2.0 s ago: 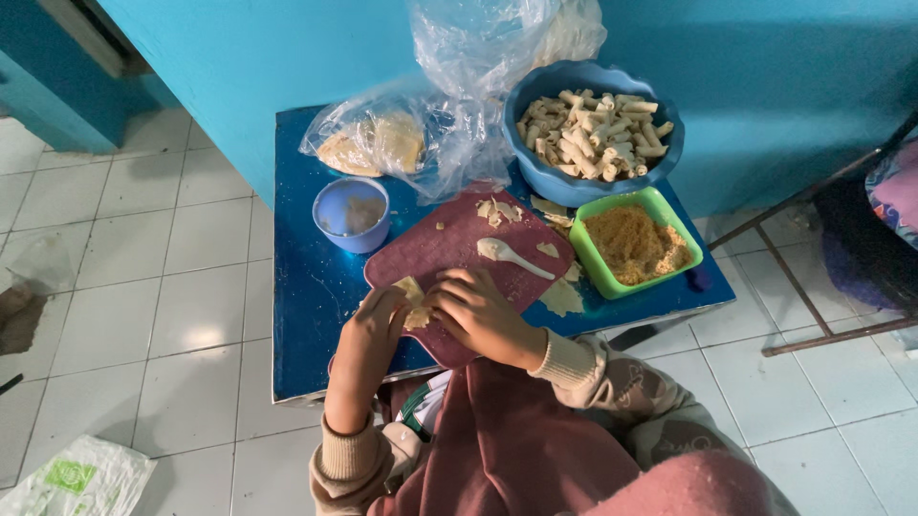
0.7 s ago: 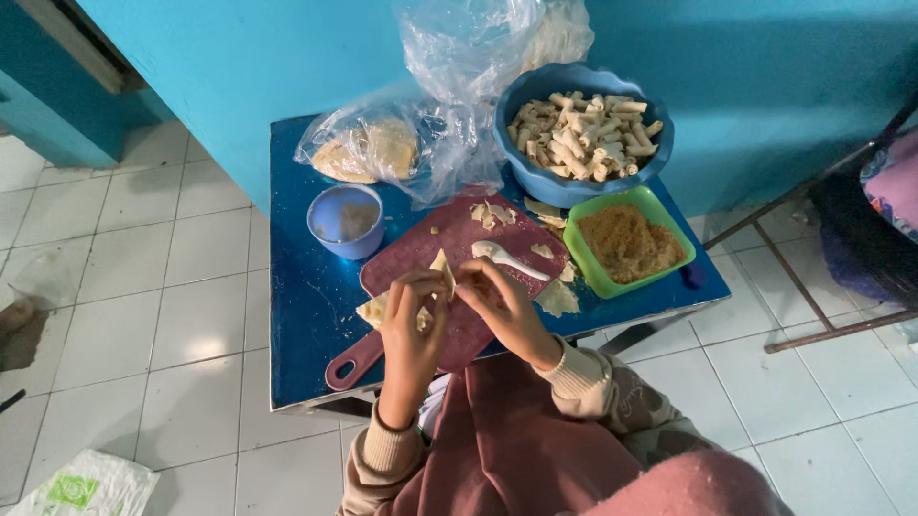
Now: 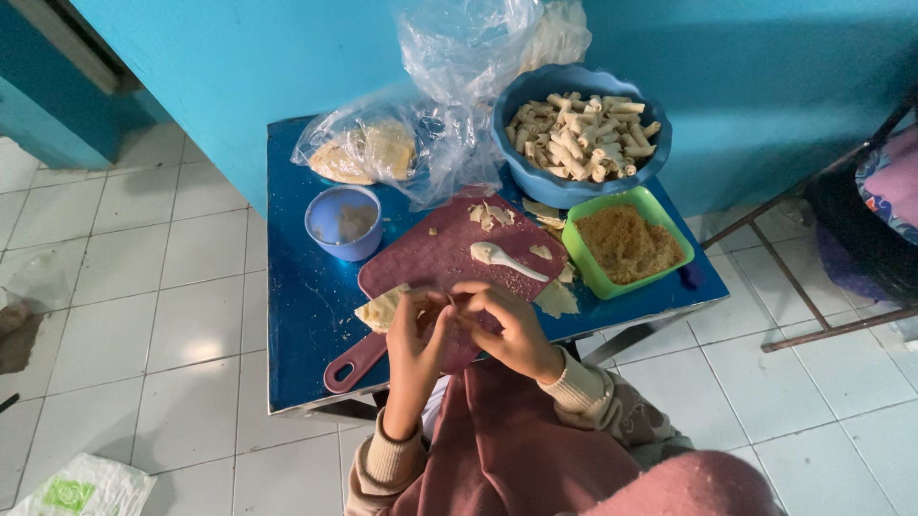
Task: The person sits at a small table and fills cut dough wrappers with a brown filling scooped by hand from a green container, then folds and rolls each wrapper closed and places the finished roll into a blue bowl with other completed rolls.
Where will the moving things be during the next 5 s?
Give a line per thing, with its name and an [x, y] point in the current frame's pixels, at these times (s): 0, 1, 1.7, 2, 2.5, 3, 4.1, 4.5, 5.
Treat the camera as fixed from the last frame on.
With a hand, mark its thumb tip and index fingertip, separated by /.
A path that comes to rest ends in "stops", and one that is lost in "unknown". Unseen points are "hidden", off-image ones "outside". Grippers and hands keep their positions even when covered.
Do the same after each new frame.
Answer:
white plastic spoon: [501, 258] [501, 258] [501, 258] [501, 258] [490, 262] [476, 276] [489, 250] stops
cut dough wrapper: [448, 298] [460, 311] [484, 282] [460, 300] [473, 300] stops
cut dough wrapper: hidden hidden [402, 309] [410, 296] [397, 291] stops
left hand: [451, 308]/[441, 298] [465, 326]/[455, 309] [375, 316]/[385, 308] [406, 299]/[402, 289] [462, 317]/[462, 307] stops
right hand: [464, 324]/[462, 312] [477, 318]/[475, 299] [502, 261]/[498, 254] [487, 262]/[478, 243] [502, 274]/[500, 258] [499, 281]/[477, 279] [508, 269]/[502, 260] [580, 237]/[585, 234] [597, 249]/[595, 241]

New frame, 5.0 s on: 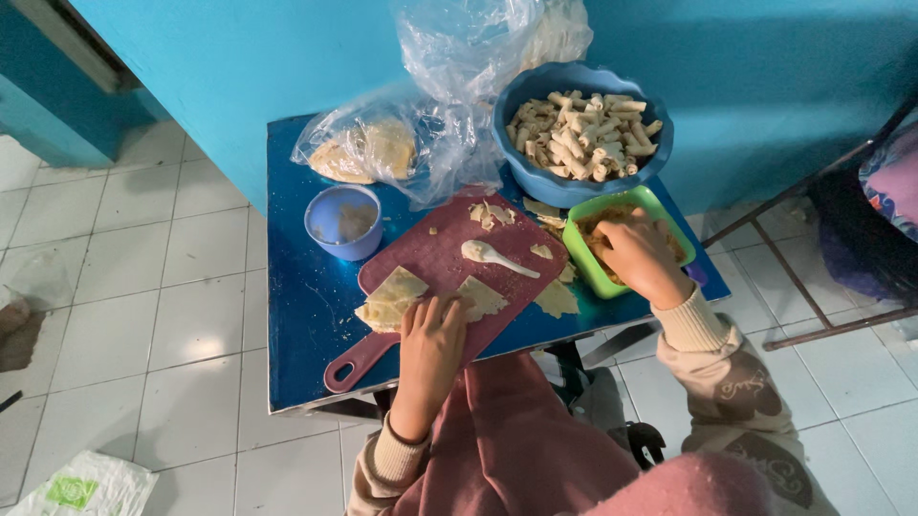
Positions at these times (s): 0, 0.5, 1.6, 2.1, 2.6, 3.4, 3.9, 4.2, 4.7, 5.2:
left hand: [462, 320]/[467, 302] [448, 312]/[438, 305] [465, 315]/[445, 293] [468, 312]/[459, 305] [468, 314]/[462, 297] [460, 307]/[457, 303] [462, 292]/[455, 281] [463, 289]/[453, 280] [460, 306]/[456, 293] [456, 306]/[457, 284]
right hand: [598, 247]/[597, 239] [590, 230]/[595, 232] [470, 305]/[471, 298] [490, 299]/[496, 289] [485, 296]/[484, 291] [476, 316]/[476, 302] [472, 296]/[479, 284] [477, 297]/[476, 282] [483, 305]/[473, 290] [487, 300]/[477, 280]

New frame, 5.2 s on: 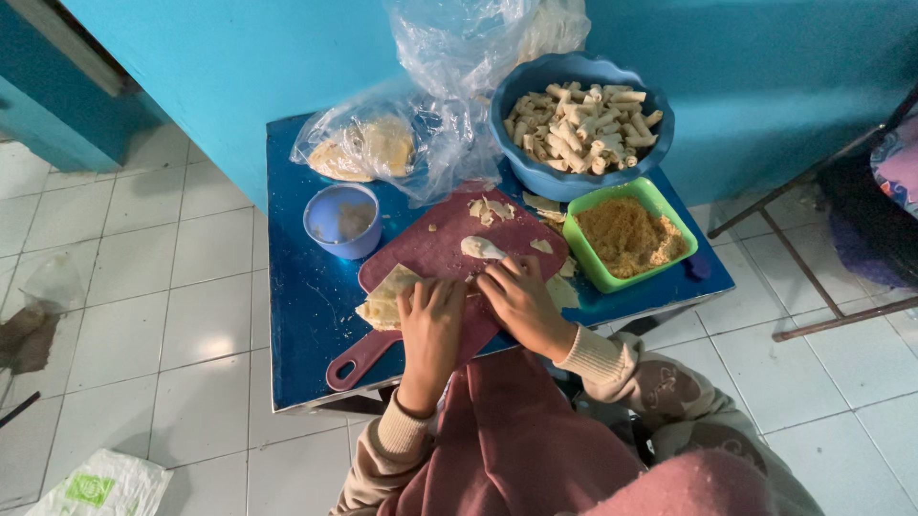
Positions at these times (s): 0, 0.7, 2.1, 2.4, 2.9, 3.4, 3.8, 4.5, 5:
cut dough wrapper: [393, 285] [405, 282] [476, 277] [474, 281] stops
left hand: [459, 302]/[460, 279] [392, 297]/[383, 272] [460, 275]/[468, 261] [460, 285]/[458, 277] [450, 302]/[457, 284] [452, 300]/[455, 284] stops
right hand: [491, 296]/[481, 276] [474, 289]/[474, 276] [498, 251]/[491, 233] [518, 265]/[495, 248] [489, 282]/[480, 270] [508, 265]/[501, 255] [574, 231]/[579, 228] [609, 238]/[612, 241] [499, 262]/[504, 262]

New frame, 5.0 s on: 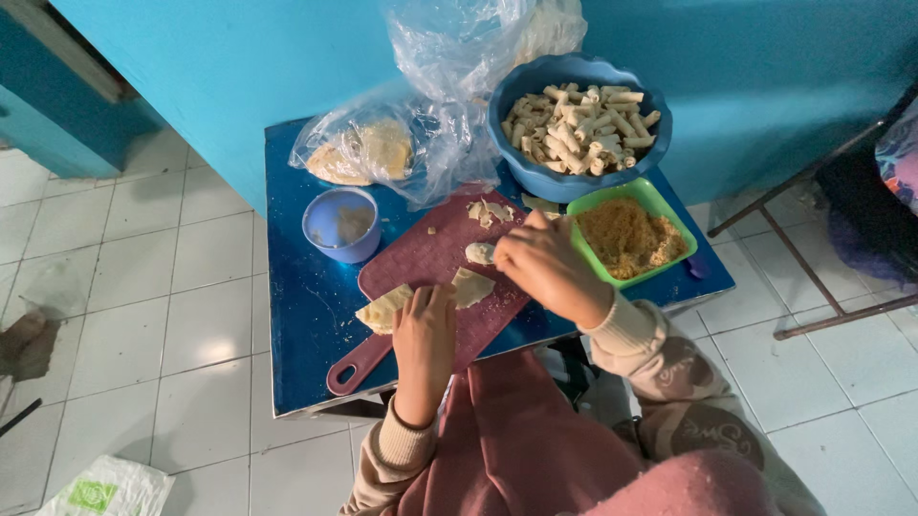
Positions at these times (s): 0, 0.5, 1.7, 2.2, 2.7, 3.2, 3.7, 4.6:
left hand: [450, 302]/[450, 289] [460, 305]/[446, 285] [455, 292]/[450, 277] [458, 293]/[450, 280] [464, 300]/[451, 278] stops
right hand: [499, 263]/[504, 264] [466, 299]/[459, 287] [488, 284]/[493, 273] [481, 293]/[480, 279] [480, 291]/[479, 280] [625, 223]/[629, 223] [503, 277]/[504, 267] [480, 289]/[477, 277]

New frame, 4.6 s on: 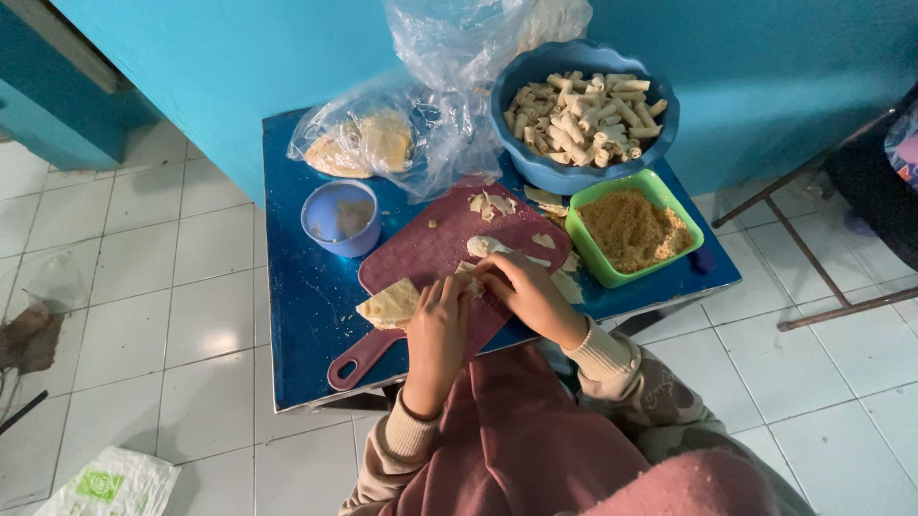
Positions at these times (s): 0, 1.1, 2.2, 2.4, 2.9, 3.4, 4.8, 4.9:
cut dough wrapper: [469, 278] [467, 273] [469, 275] [470, 275] [473, 274] [467, 273] [624, 220] [624, 220]
left hand: [467, 291]/[465, 280] [464, 283]/[460, 277] [466, 286]/[461, 275] [462, 287]/[462, 280] [457, 296]/[456, 266] [415, 288]/[414, 253] [426, 313]/[417, 305] [424, 313]/[415, 304]
right hand: [482, 281]/[479, 270] [483, 282]/[481, 274] [487, 289]/[476, 274] [492, 285]/[482, 264] [493, 297]/[474, 269] [485, 277]/[482, 270] [479, 294]/[470, 282] [518, 263]/[519, 254]

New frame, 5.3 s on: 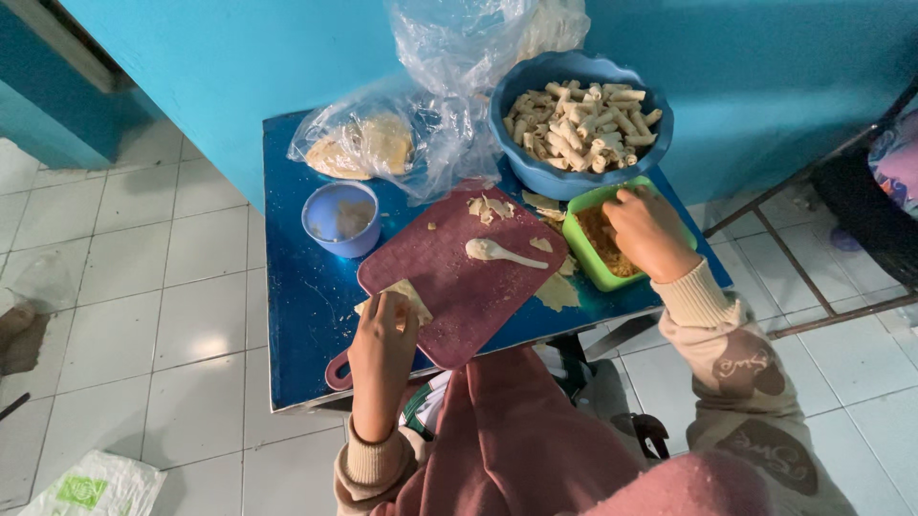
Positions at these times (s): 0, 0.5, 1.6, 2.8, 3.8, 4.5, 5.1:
cut dough wrapper: [611, 229] [593, 227] hidden hidden hidden hidden hidden
cut dough wrapper: [407, 298] [408, 296] [410, 297] [434, 278] [444, 287] [450, 294] [462, 301]
left hand: [411, 310]/[402, 303] [406, 299]/[397, 297] [395, 293]/[389, 284] [420, 276]/[412, 257] [427, 292]/[429, 283] [444, 297]/[436, 279] [451, 298]/[438, 275]
right hand: [620, 224]/[614, 219] [598, 223]/[592, 222] [430, 338]/[420, 310] [474, 287]/[464, 275] [449, 309]/[447, 295] [471, 300]/[461, 288] [471, 295]/[465, 290]

